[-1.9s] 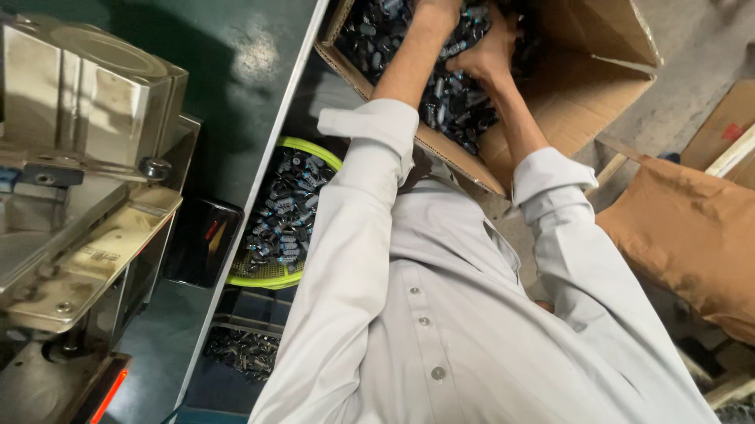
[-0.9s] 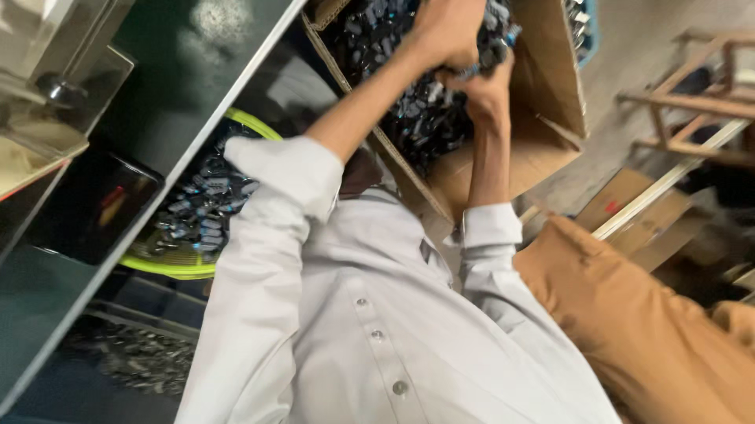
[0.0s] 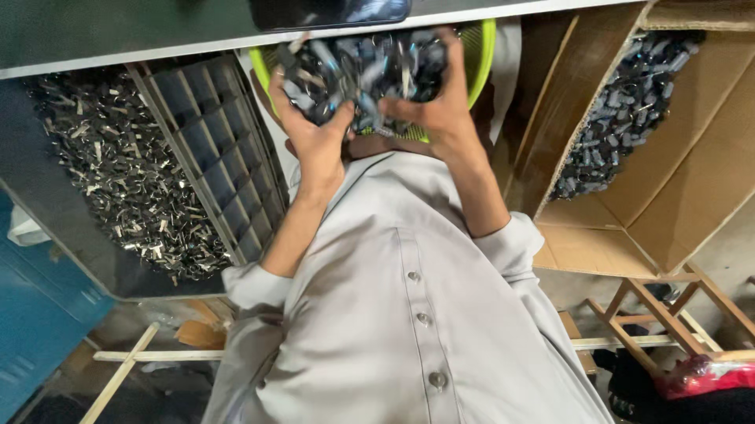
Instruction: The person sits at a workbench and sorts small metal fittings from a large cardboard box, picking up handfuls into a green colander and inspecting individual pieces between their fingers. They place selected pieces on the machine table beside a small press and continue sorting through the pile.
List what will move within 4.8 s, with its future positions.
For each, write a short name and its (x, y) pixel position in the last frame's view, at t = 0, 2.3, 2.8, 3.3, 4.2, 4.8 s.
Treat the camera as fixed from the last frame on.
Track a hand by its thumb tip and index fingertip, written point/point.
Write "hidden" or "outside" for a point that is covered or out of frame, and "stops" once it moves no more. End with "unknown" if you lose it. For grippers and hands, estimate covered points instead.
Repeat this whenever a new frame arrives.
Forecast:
handful of small metal fittings: hidden (578, 88) (580, 91) (582, 93) (615, 95) (656, 145)
right hand: (381, 110)/(426, 25) (530, 76)/(639, 65) unknown

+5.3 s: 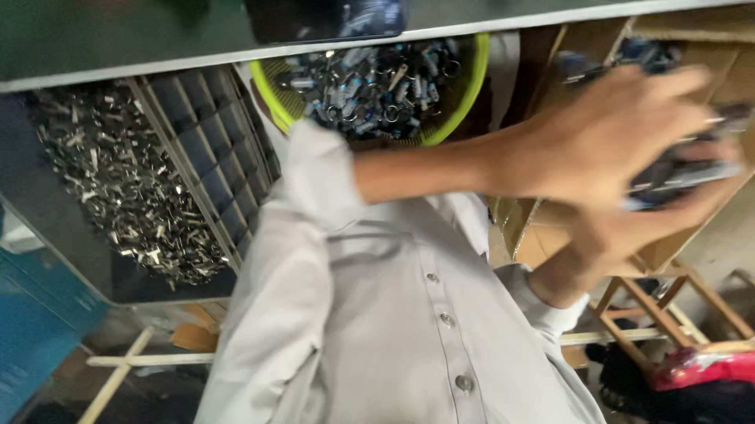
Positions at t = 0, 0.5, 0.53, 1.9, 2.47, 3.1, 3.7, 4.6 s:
handful of small metal fittings: (678, 171) (379, 105) (386, 110) hidden hidden hidden hidden hidden
left hand: (650, 189)/(674, 142) (372, 134)/(364, 96) (375, 133)/(367, 94) (366, 139)/(363, 130) (364, 149)/(358, 121) (215, 126)/(220, 121) (309, 119)/(305, 115) (278, 131)/(276, 113)
right hand: (573, 166)/(698, 166) (384, 136)/(412, 73) (390, 137)/(414, 75) (460, 81)/(447, 50) (441, 114)/(441, 113) (430, 88)/(424, 78) (456, 102)/(444, 78) (433, 101)/(432, 98)

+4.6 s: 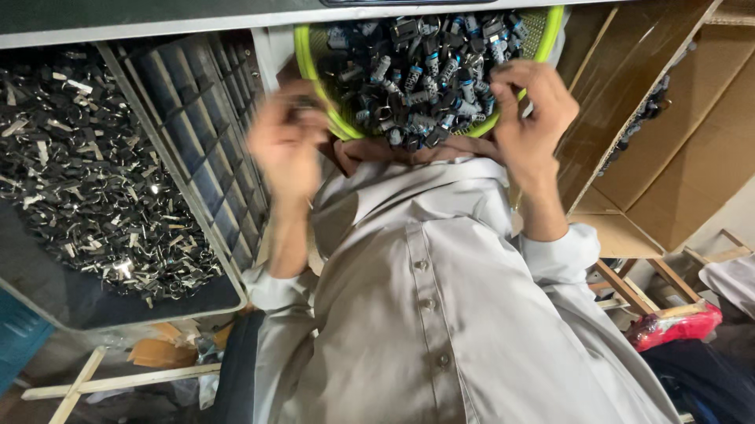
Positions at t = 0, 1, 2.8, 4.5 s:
left hand: (309, 115)/(307, 94) (443, 115)/(437, 100) (364, 121)/(356, 90) (397, 112)/(399, 93)
right hand: (490, 81)/(495, 77) (476, 98)/(476, 93) (402, 95)/(410, 40) (489, 48)/(488, 31)

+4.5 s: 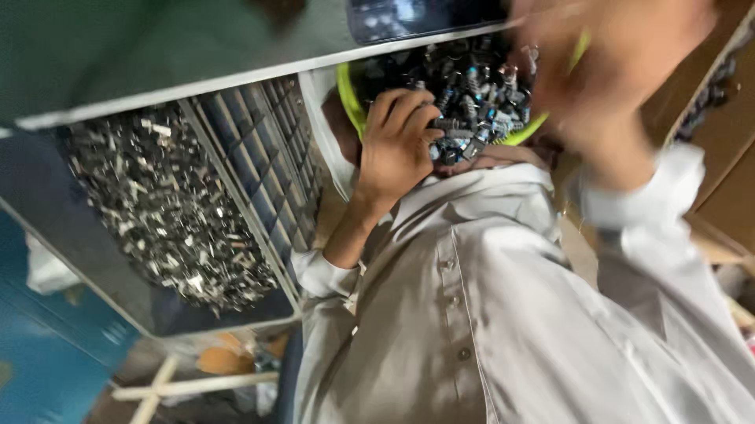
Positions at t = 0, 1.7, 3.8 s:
left hand: (432, 129)/(434, 111) (394, 157)/(404, 158) (438, 91)/(459, 69)
right hand: (520, 62)/(517, 48) (572, 6)/outside unknown

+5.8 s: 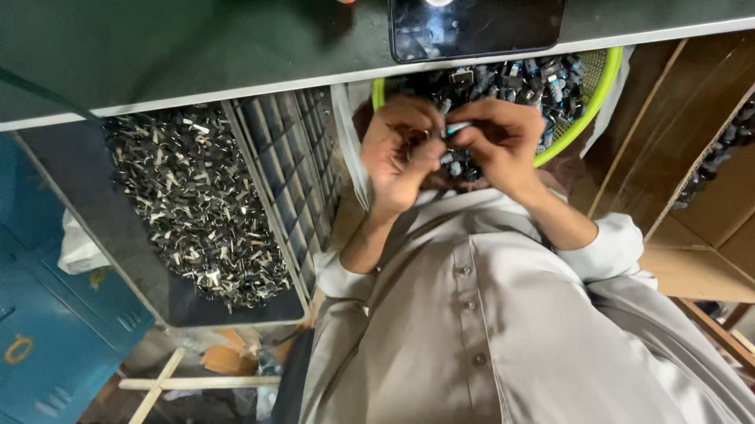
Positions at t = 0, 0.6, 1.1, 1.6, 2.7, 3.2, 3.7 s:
small grey and blue fitting: (455, 128) (478, 113) hidden hidden hidden hidden hidden
small dark metal fitting: hidden hidden hidden hidden (387, 143) (411, 160) (438, 142)
left hand: (432, 138)/(424, 130) (428, 162)/(425, 149) (470, 98)/(456, 88) (453, 85)/(446, 81) (370, 145)/(387, 142) (393, 158)/(407, 149) (423, 155)/(418, 136)
right hand: (459, 124)/(459, 110) (475, 110)/(496, 95) unknown

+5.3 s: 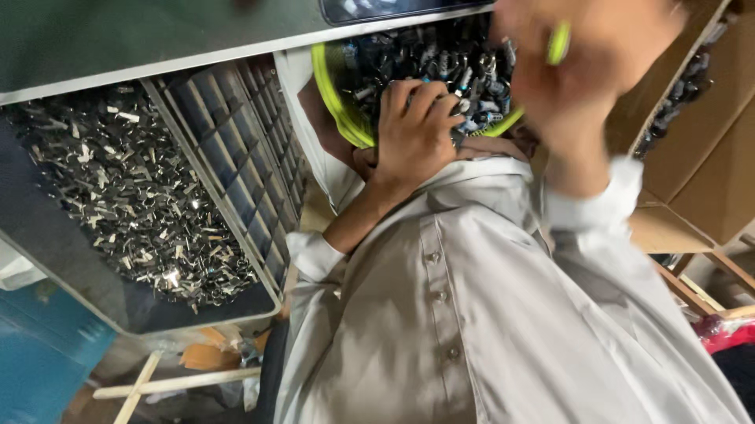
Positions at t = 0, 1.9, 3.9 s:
left hand: (457, 114)/(452, 99) (340, 137)/(362, 133) (426, 78)/(420, 77)
right hand: (555, 3)/outside (460, 38)/outside (512, 16)/(512, 12)

